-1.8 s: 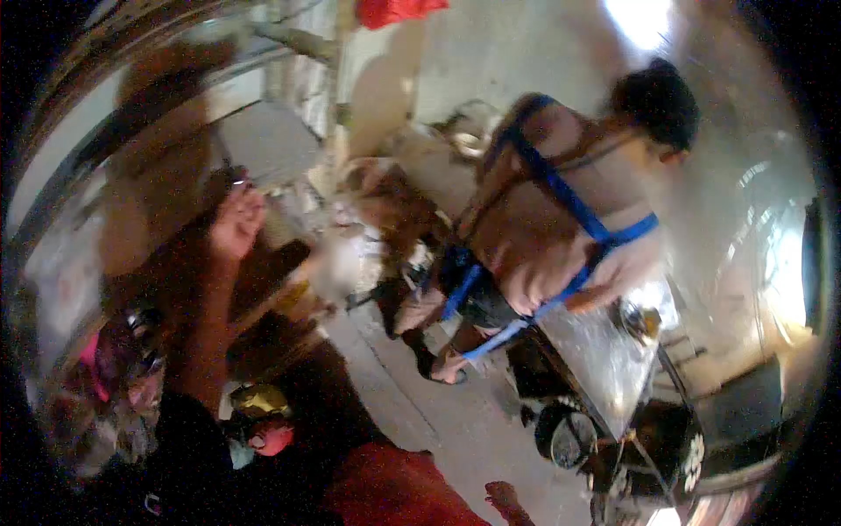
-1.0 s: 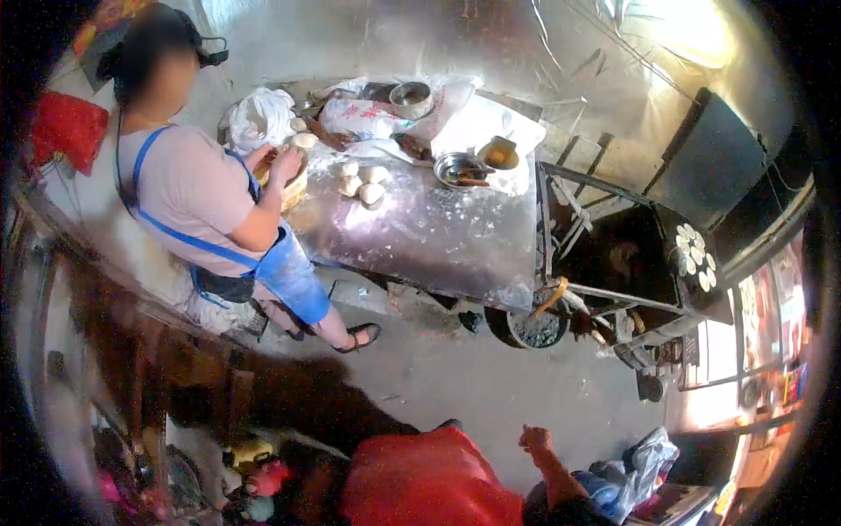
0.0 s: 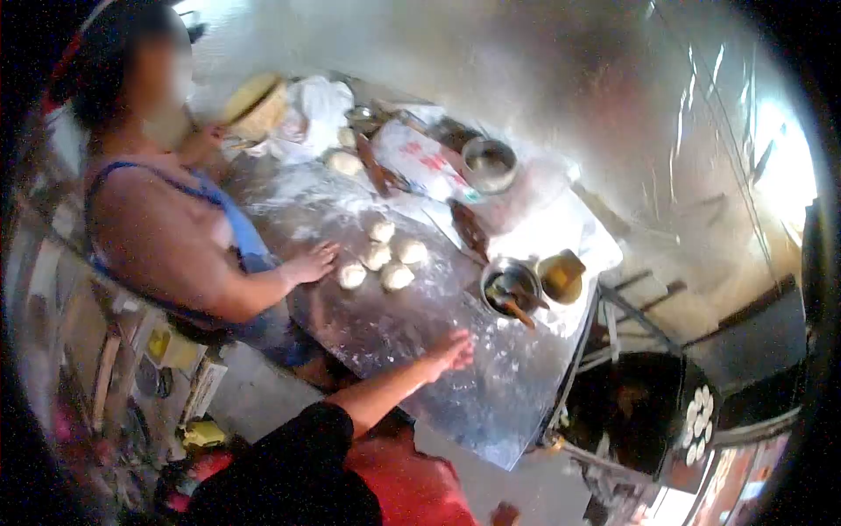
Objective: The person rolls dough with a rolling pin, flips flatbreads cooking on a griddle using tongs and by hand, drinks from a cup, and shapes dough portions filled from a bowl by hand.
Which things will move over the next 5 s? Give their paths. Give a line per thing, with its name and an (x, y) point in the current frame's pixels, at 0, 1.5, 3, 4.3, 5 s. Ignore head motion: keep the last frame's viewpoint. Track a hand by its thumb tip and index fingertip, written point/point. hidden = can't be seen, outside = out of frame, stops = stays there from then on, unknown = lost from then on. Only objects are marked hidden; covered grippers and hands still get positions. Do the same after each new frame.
dark brown hand brush: (469, 229) (469, 229) (468, 218) (458, 214) (458, 214)
left hand: (466, 335)/(467, 333) (495, 298)/(495, 297) (470, 227)/(477, 200) (407, 183)/(405, 185) (400, 176)/(398, 180)
right hand: (503, 492)/(503, 490) (523, 404)/(547, 399) (515, 296)/(514, 291) (508, 380)/(524, 365) (508, 378)/(523, 365)

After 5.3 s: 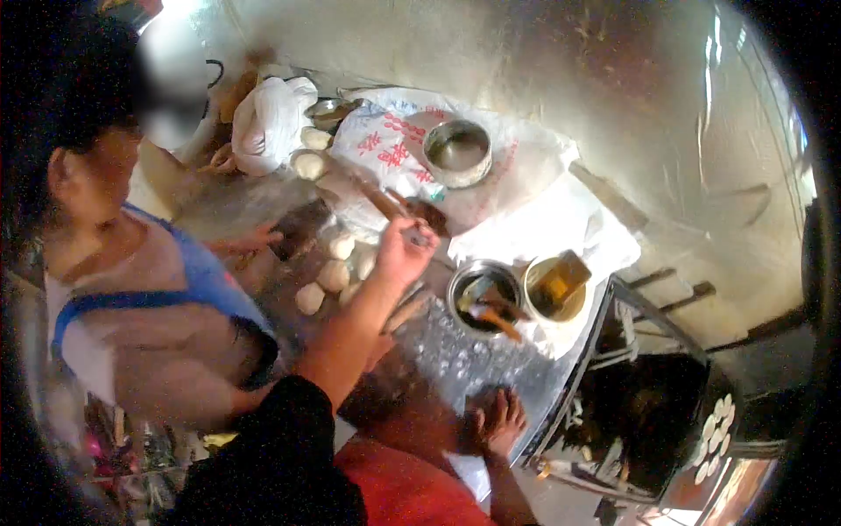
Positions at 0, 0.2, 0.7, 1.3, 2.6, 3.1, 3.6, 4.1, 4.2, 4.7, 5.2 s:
long wooden rolling pin: (388, 208) (436, 297) (513, 437) (503, 388) (497, 377) (496, 377) (499, 378) (493, 372) (492, 373) (499, 377) (507, 382)
piece of white dough: (368, 263) (368, 263) (368, 263) (368, 263) (368, 263) (399, 249) (383, 297) (401, 285) (376, 326) (352, 320) (340, 334)
left hand: (411, 218)/(412, 220) (457, 362)/(450, 376) (490, 495)/(492, 486) (414, 407)/(415, 395) (414, 335)/(418, 319) (407, 277)/(411, 251) (396, 301)/(393, 283) (415, 291)/(406, 276) (387, 332)/(381, 314) (366, 324)/(356, 305) (351, 338)/(348, 320)
right hand: (479, 411)/(503, 391) (496, 418)/(504, 403) (505, 468)/(521, 450) (512, 407)/(528, 392) stops

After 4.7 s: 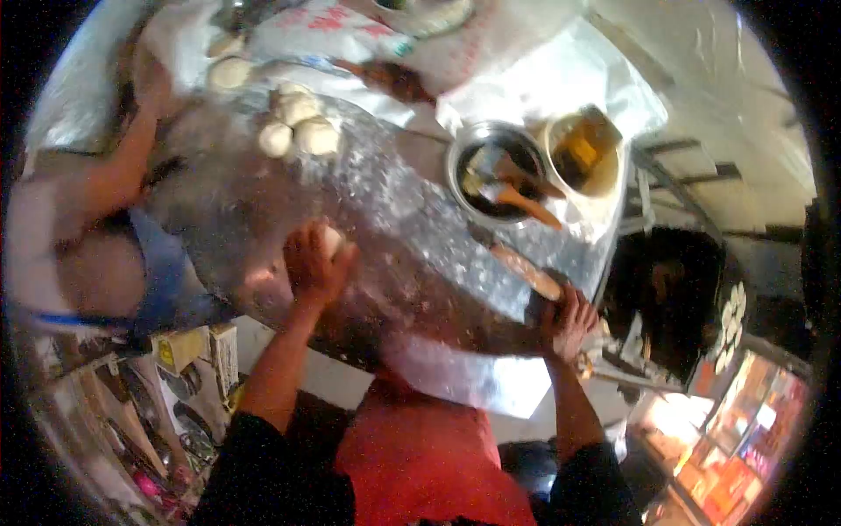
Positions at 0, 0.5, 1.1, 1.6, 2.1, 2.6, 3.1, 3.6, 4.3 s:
long wooden rolling pin: (535, 277) (541, 279) (548, 299) (538, 302) (535, 297) (549, 291) (570, 288) (574, 319) (555, 334)
piece of white dough: (327, 242) (319, 264) (469, 329) (460, 344) (460, 344) (462, 343) (489, 200) (476, 313) (455, 277)
steel bowl with brushes: (497, 174) (497, 174) (497, 174) (499, 175) (398, 177) (372, 129) stops
left hand: (346, 243)/(327, 222) (333, 266)/(322, 244) (491, 345)/(490, 325) (476, 204)/(470, 199) (374, 207)/(374, 199) (474, 337)/(476, 315) (500, 216)/(503, 188) (491, 330)/(494, 315) (470, 298)/(467, 267)
right hand: (551, 309)/(572, 287) (556, 306)/(573, 286) (556, 321)/(574, 303) (557, 330)/(575, 311) (554, 328)/(572, 306) (562, 323)/(580, 304) (571, 320)/(593, 305) (570, 352)/(576, 345) (546, 376)/(561, 369)

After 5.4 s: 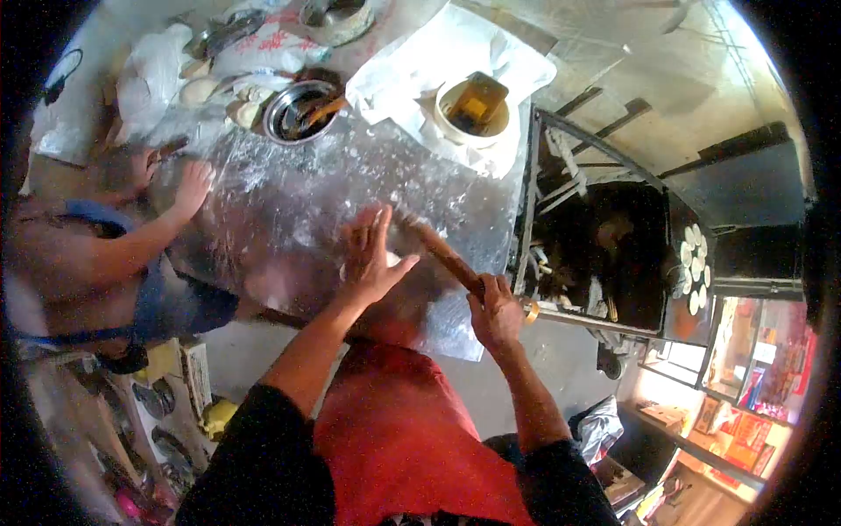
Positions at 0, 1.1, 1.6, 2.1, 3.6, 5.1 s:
long wooden rolling pin: (453, 263) (451, 252) (373, 240) (387, 224) (410, 317) (412, 260)
piece of white dough: (381, 260) (385, 269) (380, 255) (380, 255) (395, 256) (409, 242)
left hand: (415, 259)/(393, 209) (401, 255)/(377, 214) (359, 204)/(350, 170) (386, 199)/(375, 157) (409, 224)/(404, 215) (394, 250)/(387, 204)
right hand: (472, 297)/(481, 283) (475, 295)/(487, 277) (410, 242)/(428, 203) (423, 232)/(447, 198) (450, 336)/(449, 315) (433, 287)/(463, 254)

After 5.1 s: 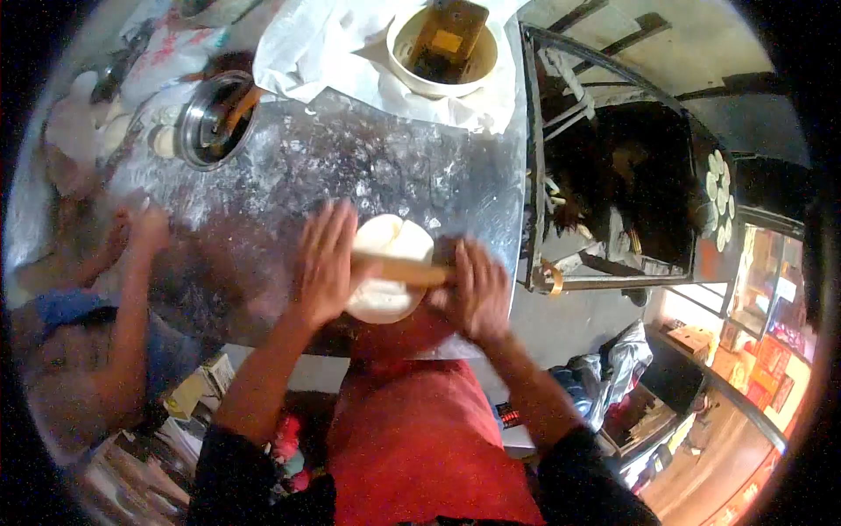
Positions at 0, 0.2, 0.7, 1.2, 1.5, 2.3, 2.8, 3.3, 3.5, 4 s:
long wooden rolling pin: (401, 271) (406, 214) (415, 213) (421, 205) (415, 297) (423, 354) (414, 357) (409, 216) (405, 289) (407, 288)
piece of white dough: (388, 268) (388, 268) (388, 268) (388, 268) (388, 268) (430, 201) (407, 276) stops
left hand: (375, 265)/(351, 210) (379, 163)/(356, 124) (388, 166)/(360, 126) (401, 150)/(378, 104) (397, 324)/(375, 272) (420, 223)/(415, 212) (415, 285)/(409, 241) (382, 162)/(363, 125) (380, 307)/(355, 247) (382, 317)/(354, 257)
right hand: (433, 294)/(464, 245) (451, 194)/(481, 148) (463, 187)/(492, 152) (466, 183)/(486, 146) (458, 316)/(461, 286) (472, 364)/(472, 344) (473, 363)/(470, 347) (445, 202)/(478, 159) (441, 315)/(464, 277) (440, 329)/(473, 290)

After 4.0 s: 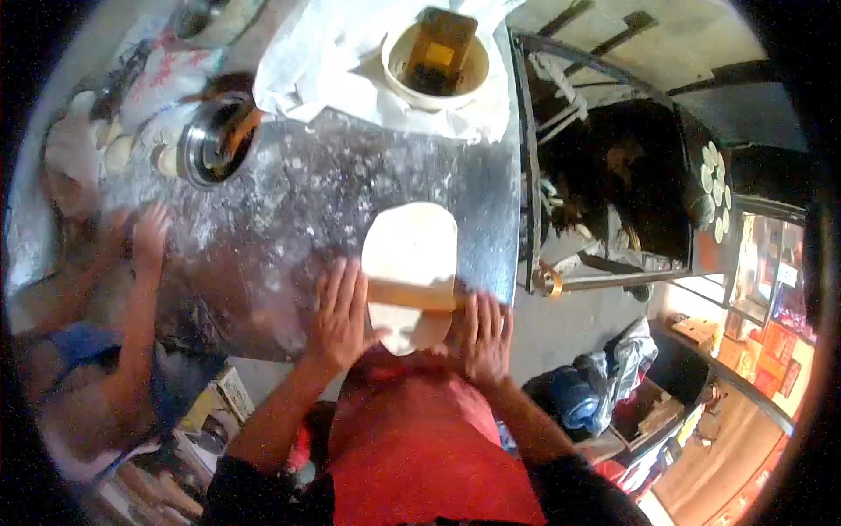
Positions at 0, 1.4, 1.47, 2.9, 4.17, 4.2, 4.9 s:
long wooden rolling pin: (411, 297) (537, 316) (539, 307) (553, 306) (471, 316) (465, 309) (361, 119)
piece of white dough: (410, 275) (488, 227) (467, 222) (445, 260) (295, 286) (281, 284) (247, 259)
left hand: (389, 326)/(360, 269) (478, 283)/(492, 268) (451, 302)/(465, 289) (456, 223)/(458, 209) (293, 285)/(281, 288) (273, 281)/(263, 286) (383, 431)/(394, 404)
right hand: (445, 335)/(475, 296) (538, 371)/(563, 347) (538, 374)/(564, 348) (565, 345)/(574, 339) (467, 383)/(476, 368) (463, 379)/(473, 363) (393, 435)/(395, 420)

